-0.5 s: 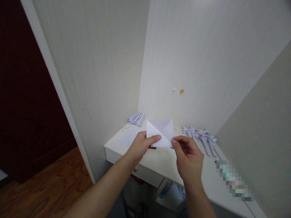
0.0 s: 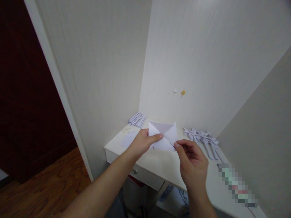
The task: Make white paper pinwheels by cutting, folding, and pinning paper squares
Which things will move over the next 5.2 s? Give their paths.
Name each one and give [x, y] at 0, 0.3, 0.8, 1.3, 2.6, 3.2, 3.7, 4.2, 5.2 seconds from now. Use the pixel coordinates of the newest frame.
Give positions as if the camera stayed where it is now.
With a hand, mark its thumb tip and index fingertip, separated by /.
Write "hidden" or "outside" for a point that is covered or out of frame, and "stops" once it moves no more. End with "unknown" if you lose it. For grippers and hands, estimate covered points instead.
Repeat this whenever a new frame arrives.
white paper square: [163, 136] [163, 136] [163, 135] [163, 136] [163, 136] [165, 149] [163, 142] [158, 144] [161, 147]
left hand: [166, 136]/[165, 136] [166, 135]/[165, 132] [166, 135]/[165, 132] [167, 135]/[165, 131] [167, 135]/[166, 132] [167, 152]/[166, 151] [164, 143]/[163, 142] [160, 141]/[160, 137] [164, 145]/[163, 142]
right hand: [176, 143]/[177, 143] [178, 146]/[178, 145] [176, 153]/[174, 151] [176, 149]/[175, 148] [175, 147]/[179, 145] [178, 147]/[182, 145] [173, 147]/[175, 147] [174, 161]/[171, 158] [174, 167]/[173, 161]

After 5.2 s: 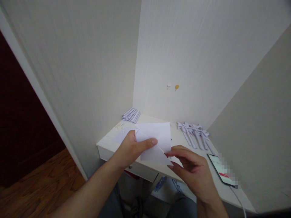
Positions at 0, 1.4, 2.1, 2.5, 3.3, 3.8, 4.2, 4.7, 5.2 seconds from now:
white paper square: [155, 142] [157, 141] [158, 140] [159, 140] [159, 148] [155, 149] [156, 152] [155, 192] [131, 196]
left hand: [158, 140]/[157, 137] [161, 140]/[158, 137] [162, 140]/[159, 137] [162, 140]/[160, 137] [162, 148]/[160, 148] [159, 148]/[156, 147] [159, 151]/[157, 150] [158, 197]/[156, 187] [128, 194]/[126, 175]
right hand: [168, 161]/[167, 156] [172, 149]/[173, 147] [172, 148]/[176, 146] [168, 147]/[170, 146] [214, 158]/[218, 158] [211, 152]/[214, 151] [203, 148]/[206, 146] [165, 183]/[165, 175] [148, 209]/[148, 201]

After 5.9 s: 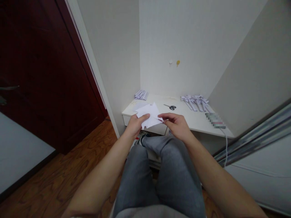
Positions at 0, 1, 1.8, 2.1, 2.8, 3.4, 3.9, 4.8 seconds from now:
white paper square: [150, 116] [163, 103] [164, 101] [163, 89] [167, 88] [168, 89] [169, 89] [170, 90]
left hand: [151, 114]/[149, 112] [165, 102]/[164, 102] [165, 101]/[165, 101] [164, 88]/[163, 88] [168, 87]/[168, 87] [169, 88]/[168, 89] [169, 87]/[169, 89] [171, 87]/[171, 88]
right hand: [163, 121]/[158, 117] [176, 104]/[174, 104] [170, 103]/[168, 103] [169, 90]/[168, 92] [175, 91]/[175, 91] [176, 93]/[177, 92] [177, 93]/[178, 92] [178, 92]/[180, 91]

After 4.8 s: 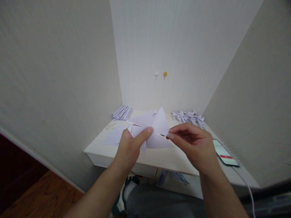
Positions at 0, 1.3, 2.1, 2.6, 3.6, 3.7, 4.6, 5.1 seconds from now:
white paper square: [152, 129] [147, 138] [121, 136] [123, 135] [130, 137] [134, 140] [156, 145] [157, 146]
black-handled scissors: [160, 130] [160, 130] [160, 130] [160, 130] [160, 132] [159, 131] [167, 133] [167, 133]
left hand: [153, 127]/[153, 124] [148, 136]/[146, 138] [123, 137]/[122, 137] [124, 133]/[124, 134] [130, 137]/[129, 135] [134, 139]/[133, 136] [145, 133]/[145, 128] [159, 146]/[156, 144]
right hand: [167, 135]/[170, 133] [157, 140]/[160, 138] [149, 128]/[150, 125] [144, 132]/[146, 129] [161, 128]/[162, 129] [158, 124]/[157, 128] [158, 146]/[159, 147] [157, 143]/[159, 145]

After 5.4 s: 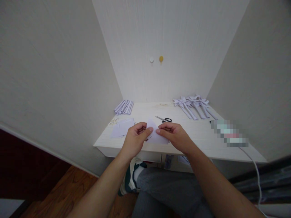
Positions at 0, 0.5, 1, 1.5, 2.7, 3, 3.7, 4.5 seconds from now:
white paper square: [155, 132] [153, 128] [152, 130] [150, 134] [150, 138] [147, 138] [134, 127] [138, 115]
black-handled scissors: [165, 120] [165, 120] [165, 120] [165, 120] [165, 120] [165, 120] [167, 128] [186, 142]
left hand: [155, 129]/[153, 130] [153, 128]/[151, 127] [154, 128]/[153, 129] [154, 130]/[151, 133] [154, 136]/[151, 136] [150, 136]/[147, 137] [133, 126]/[133, 125] [143, 112]/[141, 104]
right hand: [155, 130]/[157, 132] [155, 130]/[158, 133] [160, 126]/[163, 131] [159, 126]/[163, 131] [158, 131]/[159, 131] [166, 123]/[166, 122] [168, 128]/[171, 126] [185, 162]/[186, 153]

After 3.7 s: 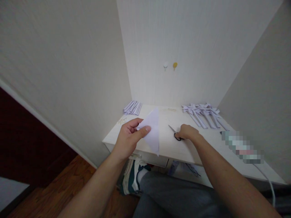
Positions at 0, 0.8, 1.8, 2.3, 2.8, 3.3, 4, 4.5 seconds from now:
white paper square: [151, 128] [175, 118] [182, 124] [182, 119] [183, 123] [184, 127] [161, 118] [162, 133]
black-handled scissors: [176, 133] [211, 150] [209, 165] [208, 163] [209, 170] [209, 171] [189, 144] [183, 136]
left hand: [152, 127]/[150, 126] [182, 116]/[178, 108] [189, 124]/[188, 107] [190, 122]/[188, 124] [191, 128]/[192, 131] [193, 134]/[193, 135] [166, 121]/[162, 122] [164, 130]/[163, 132]
right hand: [177, 133]/[180, 131] [208, 169]/[204, 160] [195, 188]/[208, 182] [192, 177]/[208, 176] [199, 198]/[208, 184] [200, 201]/[214, 187] [182, 148]/[192, 150] [186, 136]/[188, 134]

